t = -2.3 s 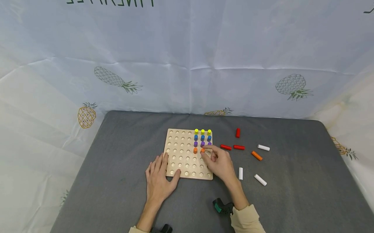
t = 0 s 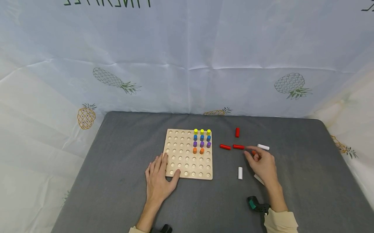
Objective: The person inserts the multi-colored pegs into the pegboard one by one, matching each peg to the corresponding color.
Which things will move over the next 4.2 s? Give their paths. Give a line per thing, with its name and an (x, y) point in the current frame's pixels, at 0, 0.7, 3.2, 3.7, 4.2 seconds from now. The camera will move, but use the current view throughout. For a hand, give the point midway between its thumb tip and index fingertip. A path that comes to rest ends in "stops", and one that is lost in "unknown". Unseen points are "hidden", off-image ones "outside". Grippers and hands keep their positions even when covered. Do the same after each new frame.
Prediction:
orange peg: (257, 155) (256, 155) (225, 148) (217, 148) (210, 151)
right hand: (247, 152) (254, 155) (225, 149) (216, 150) (209, 153)

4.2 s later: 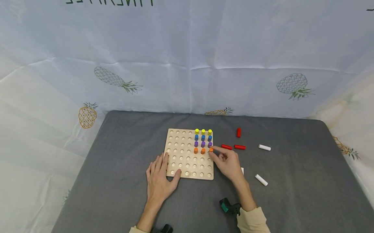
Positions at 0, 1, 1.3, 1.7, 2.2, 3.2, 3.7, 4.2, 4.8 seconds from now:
red peg: (227, 147) (227, 147) (227, 147) (226, 147) (226, 148) (224, 148) (219, 152) (217, 153) (211, 152)
right hand: (210, 153) (214, 153) (220, 150) (223, 148) (224, 148) (224, 149) (219, 155) (215, 156) (210, 155)

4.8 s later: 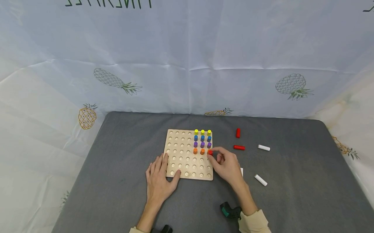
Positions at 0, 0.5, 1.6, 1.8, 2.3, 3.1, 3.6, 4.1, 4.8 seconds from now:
red peg: (210, 153) (205, 154) (196, 158) stops
right hand: (209, 156) (204, 157) (194, 161) (194, 161) (193, 161) (197, 158) (213, 153) (226, 150) (234, 149)

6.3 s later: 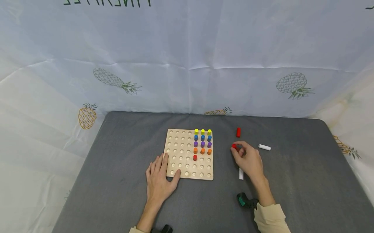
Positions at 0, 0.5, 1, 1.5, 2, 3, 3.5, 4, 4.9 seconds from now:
red peg: (235, 147) (229, 149) (221, 151) (213, 153) (208, 154) (202, 156) stops
right hand: (234, 148) (229, 151) (220, 154) (213, 156) (206, 157) (201, 159) (201, 159) (211, 152) (234, 135)

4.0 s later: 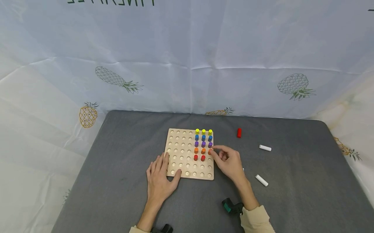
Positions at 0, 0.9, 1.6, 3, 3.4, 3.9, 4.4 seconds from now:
red peg: (239, 133) (239, 133) (239, 132) (237, 138) (237, 140) (236, 141) (230, 144)
right hand: (211, 152) (235, 135) (240, 132) (237, 138) (237, 141) (235, 142) (230, 146)

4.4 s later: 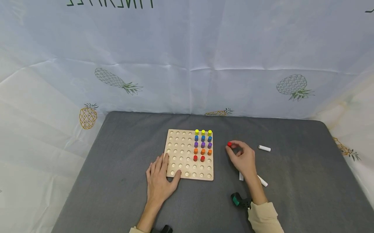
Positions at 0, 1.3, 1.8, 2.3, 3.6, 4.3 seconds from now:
red peg: (230, 145) (216, 155) (212, 158) stops
right hand: (229, 147) (213, 159) (209, 161) (208, 162) (224, 168) (244, 175)

